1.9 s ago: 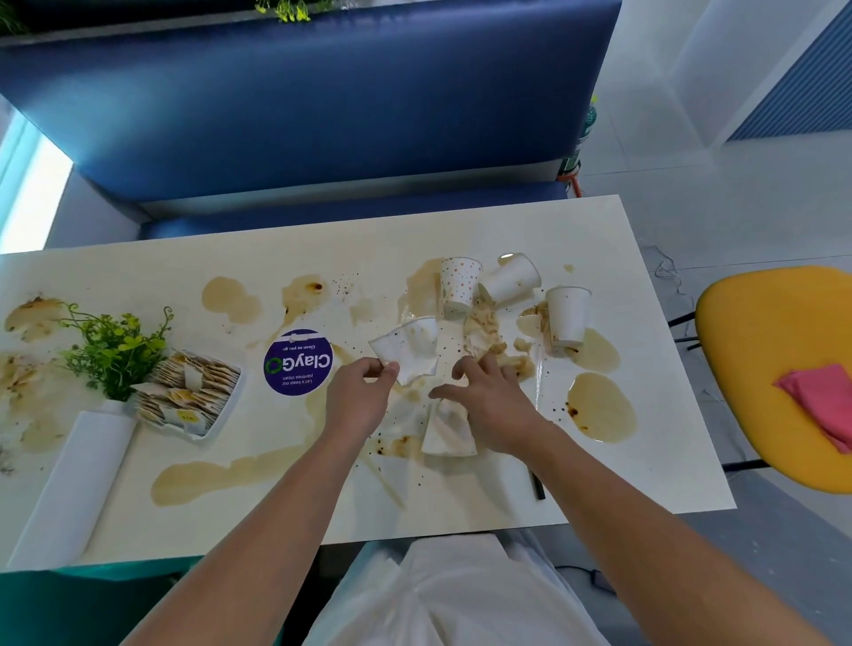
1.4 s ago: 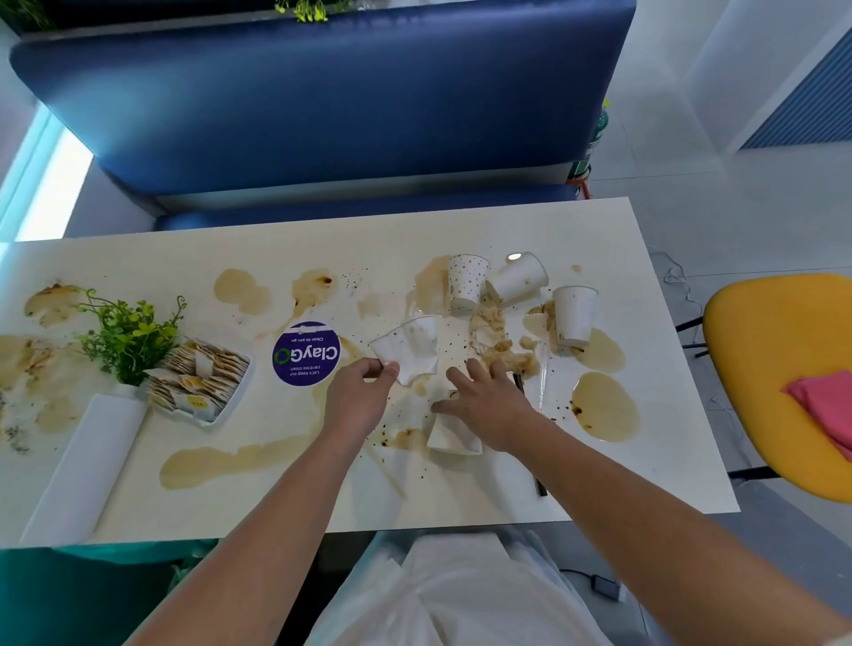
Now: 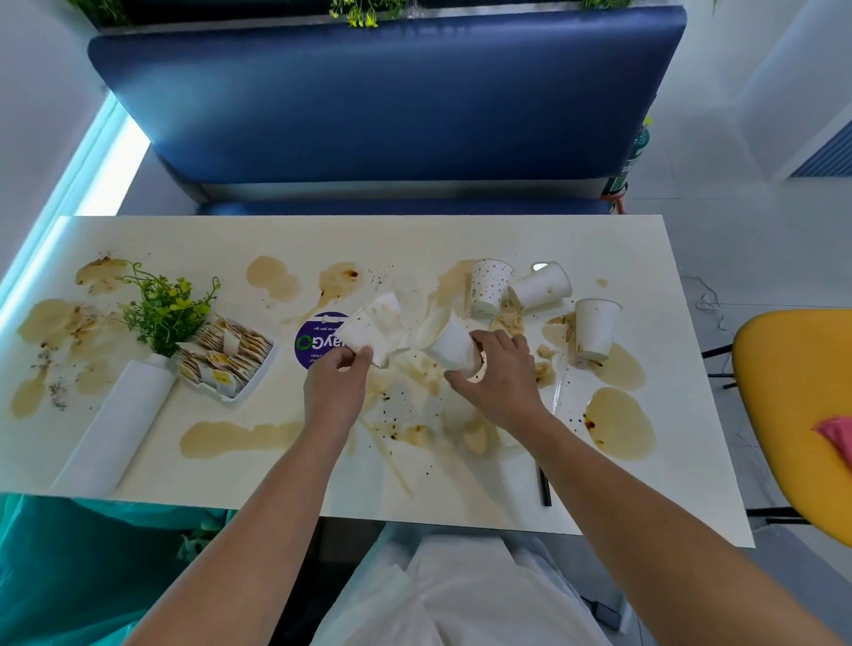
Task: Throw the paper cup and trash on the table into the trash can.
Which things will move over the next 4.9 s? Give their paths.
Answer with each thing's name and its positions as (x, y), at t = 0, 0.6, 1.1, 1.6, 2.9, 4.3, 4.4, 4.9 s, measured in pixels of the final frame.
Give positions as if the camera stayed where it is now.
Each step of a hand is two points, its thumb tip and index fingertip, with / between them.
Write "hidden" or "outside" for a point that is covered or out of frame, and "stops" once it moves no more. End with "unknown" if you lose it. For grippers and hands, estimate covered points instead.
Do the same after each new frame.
crushed white paper cup: (373, 328) (332, 370) (182, 443) (52, 556) hidden hidden hidden hidden
dented white paper cup: (450, 342) (404, 354) (248, 412) (113, 519) hidden hidden hidden hidden
left hand: (366, 345)/(366, 369) (322, 385)/(326, 401) (174, 460)/(178, 476) (42, 577)/(39, 599) (78, 491)/(78, 486) (487, 396)/(479, 383) (490, 396)/(481, 382) (482, 398)/(475, 384)
right hand: (447, 372)/(469, 337) (399, 378)/(416, 367) (240, 435)/(271, 417) (112, 550)/(149, 519) (158, 474)/(160, 482) (530, 409)/(538, 391) (519, 413)/(538, 383) (496, 423)/(532, 376)

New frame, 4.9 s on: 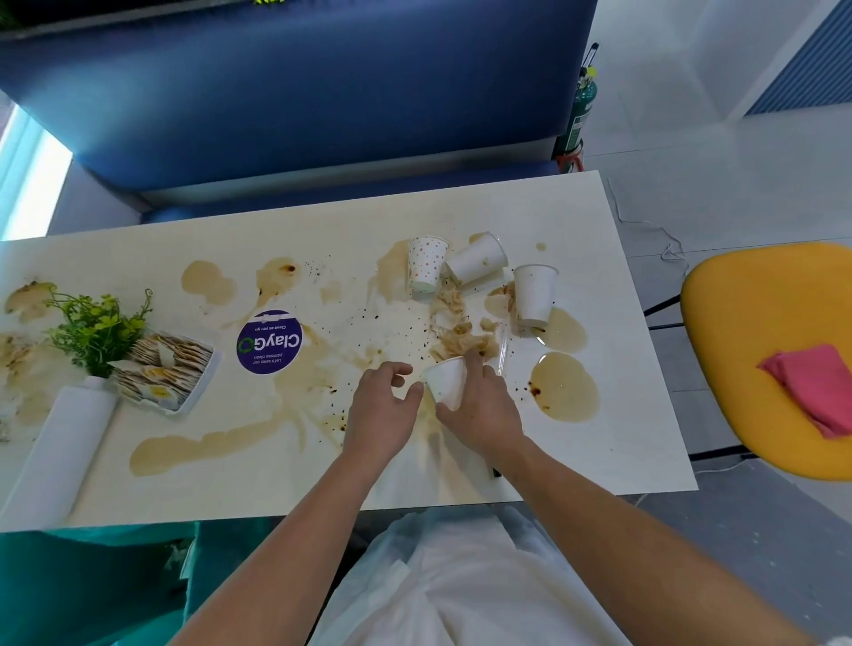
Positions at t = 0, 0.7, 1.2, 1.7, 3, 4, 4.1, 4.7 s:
white paper cup: (447, 382) (431, 372) (423, 369) (415, 366) (405, 372) (364, 365) (348, 367) (155, 451)
black straw: (497, 472) (497, 472) (497, 472) (497, 472) (483, 416) (443, 381) (431, 379) (234, 422)
small stained tissue scrap: hidden hidden hidden hidden (455, 351) (403, 310) (389, 312) (175, 370)
left hand: (417, 379)/(410, 367) (423, 365)/(407, 362) (423, 365)/(411, 363) (429, 361)/(402, 361) (416, 368)/(391, 368) (372, 359)/(351, 365) (359, 360)/(338, 367) (141, 440)/(136, 452)
right hand: (437, 403)/(471, 351) (420, 384)/(457, 341) (413, 389)/(439, 346) (441, 395)/(444, 354) (482, 402)/(491, 409) (437, 372)/(446, 377) (427, 372)/(436, 377) (229, 416)/(237, 414)

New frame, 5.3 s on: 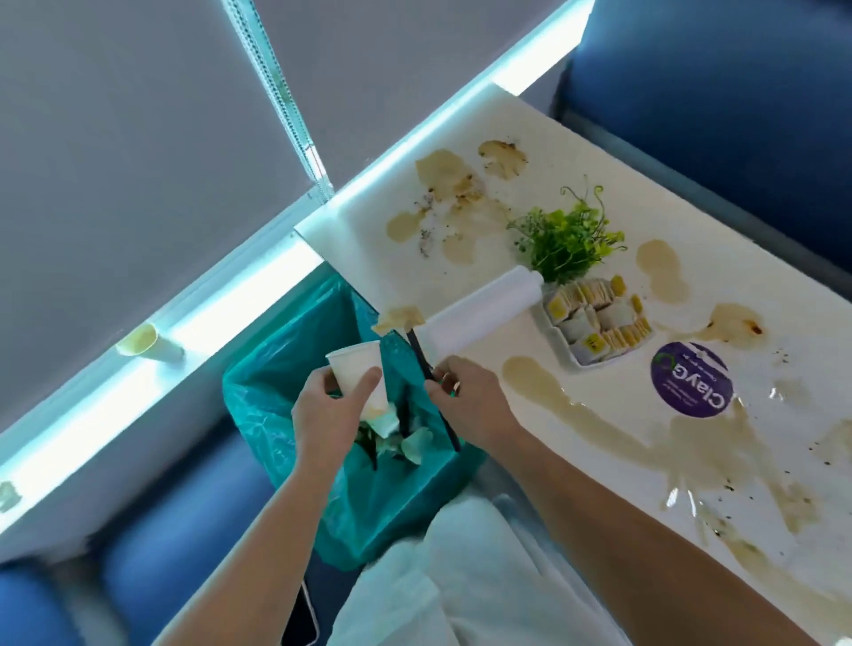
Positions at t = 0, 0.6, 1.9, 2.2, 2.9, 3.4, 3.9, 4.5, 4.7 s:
white paper cup: (359, 377) (311, 394) hidden hidden hidden hidden hidden hidden hidden
black straw: (434, 388) (374, 397) hidden hidden hidden hidden hidden hidden hidden
small stained tissue scrap: (398, 320) (344, 357) hidden hidden hidden hidden hidden hidden hidden
left hand: (370, 369)/(345, 374) (320, 380)/(291, 395) (599, 369)/(576, 346) (744, 444)/(715, 416) outside outside outside outside outside
right hand: (425, 383)/(433, 384) (369, 390)/(388, 386) (642, 405)/(639, 398) (783, 480)/(778, 468) outside outside outside outside outside

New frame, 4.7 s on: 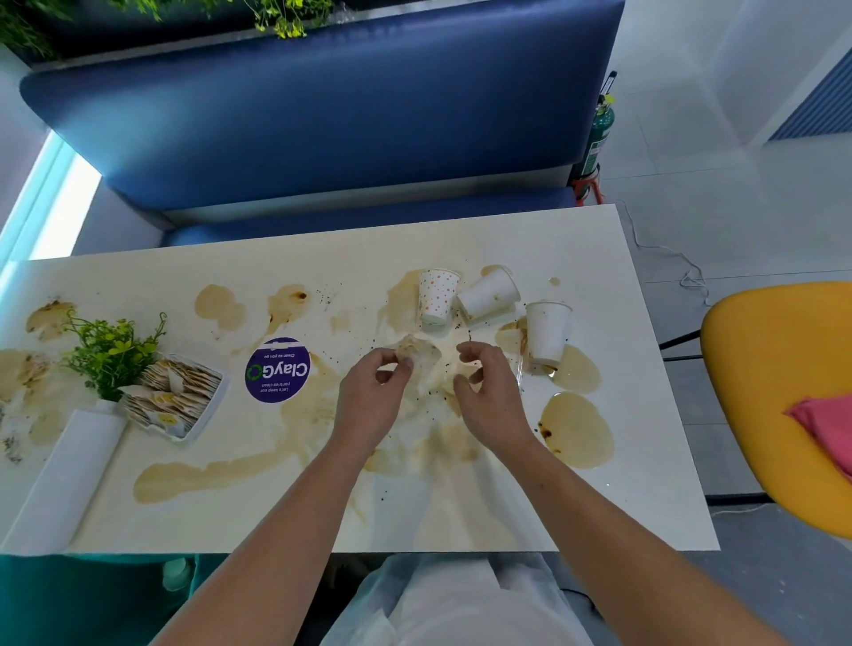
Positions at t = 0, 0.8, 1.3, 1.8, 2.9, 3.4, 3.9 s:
soggy tissue piece: (417, 357) (426, 372) (405, 375) (398, 372) (234, 420) (29, 566) outside
soggy stained tissue: (457, 393) (457, 393) (457, 393) (453, 389) (261, 410) (25, 559) outside
left hand: (409, 355)/(409, 361) (422, 375)/(421, 376) (395, 377)/(397, 372) (384, 374)/(387, 374) (212, 420)/(196, 425) (4, 572)/outside outside
right hand: (460, 380)/(457, 349) (437, 378)/(429, 381) (464, 386)/(469, 351) (472, 377)/(467, 377) (267, 374)/(260, 373) (30, 514)/(21, 521) outside

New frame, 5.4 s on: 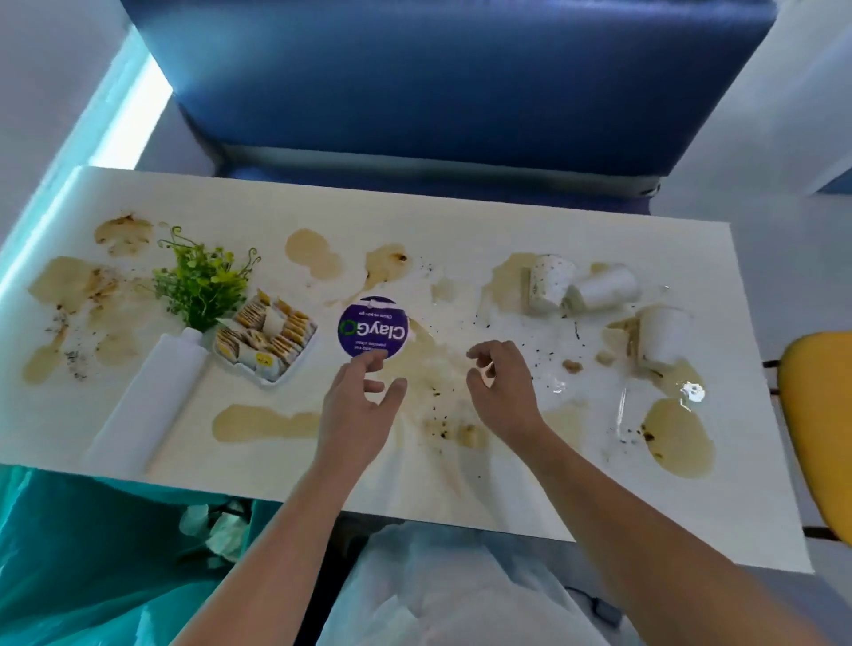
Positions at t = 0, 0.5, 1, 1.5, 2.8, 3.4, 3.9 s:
tiny brown tissue scraps: (572, 366) (572, 366) (581, 367) (552, 360) (583, 371) (597, 368) (586, 367)
clear plastic straw wrapper: (622, 408) (622, 408) (622, 408) (622, 408) (622, 408) (622, 408) (636, 358)
left hand: (399, 377)/(382, 352) (524, 360)/(509, 332) (545, 368)/(532, 342) (547, 362)/(549, 353) (573, 370)/(578, 364) (586, 368)/(585, 364) (579, 365)/(579, 358)
right hand: (473, 373)/(466, 357) (586, 377)/(586, 359) (588, 379)/(589, 373) (554, 367)/(553, 358) (602, 371)/(596, 366) (612, 374)/(605, 361) (632, 387)/(631, 381)

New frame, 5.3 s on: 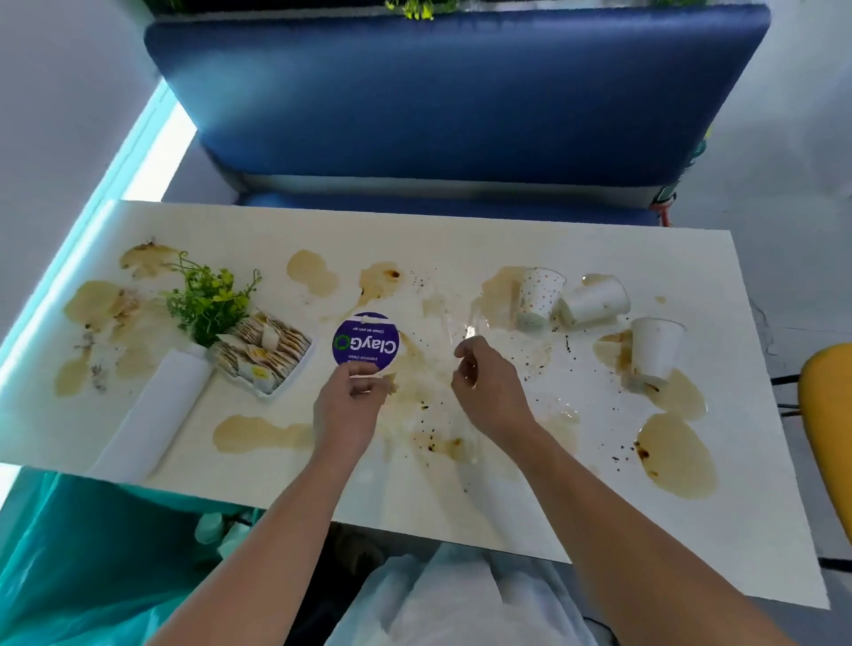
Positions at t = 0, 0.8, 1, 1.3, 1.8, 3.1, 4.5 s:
tiny brown tissue scraps: (387, 382) (34, 485) outside outside hidden hidden hidden
clear plastic straw wrapper: (471, 333) (8, 455) outside outside hidden hidden hidden
left hand: (386, 379)/(375, 370) (31, 484)/(20, 482) outside outside (53, 593)/(51, 580) (303, 382)/(294, 355) (581, 353)/(577, 321)
right hand: (465, 376)/(456, 361) (129, 468)/(111, 462) (78, 508)/(66, 509) (66, 552)/(62, 553) (118, 560)/(120, 531) (375, 384)/(364, 368) (633, 355)/(682, 330)

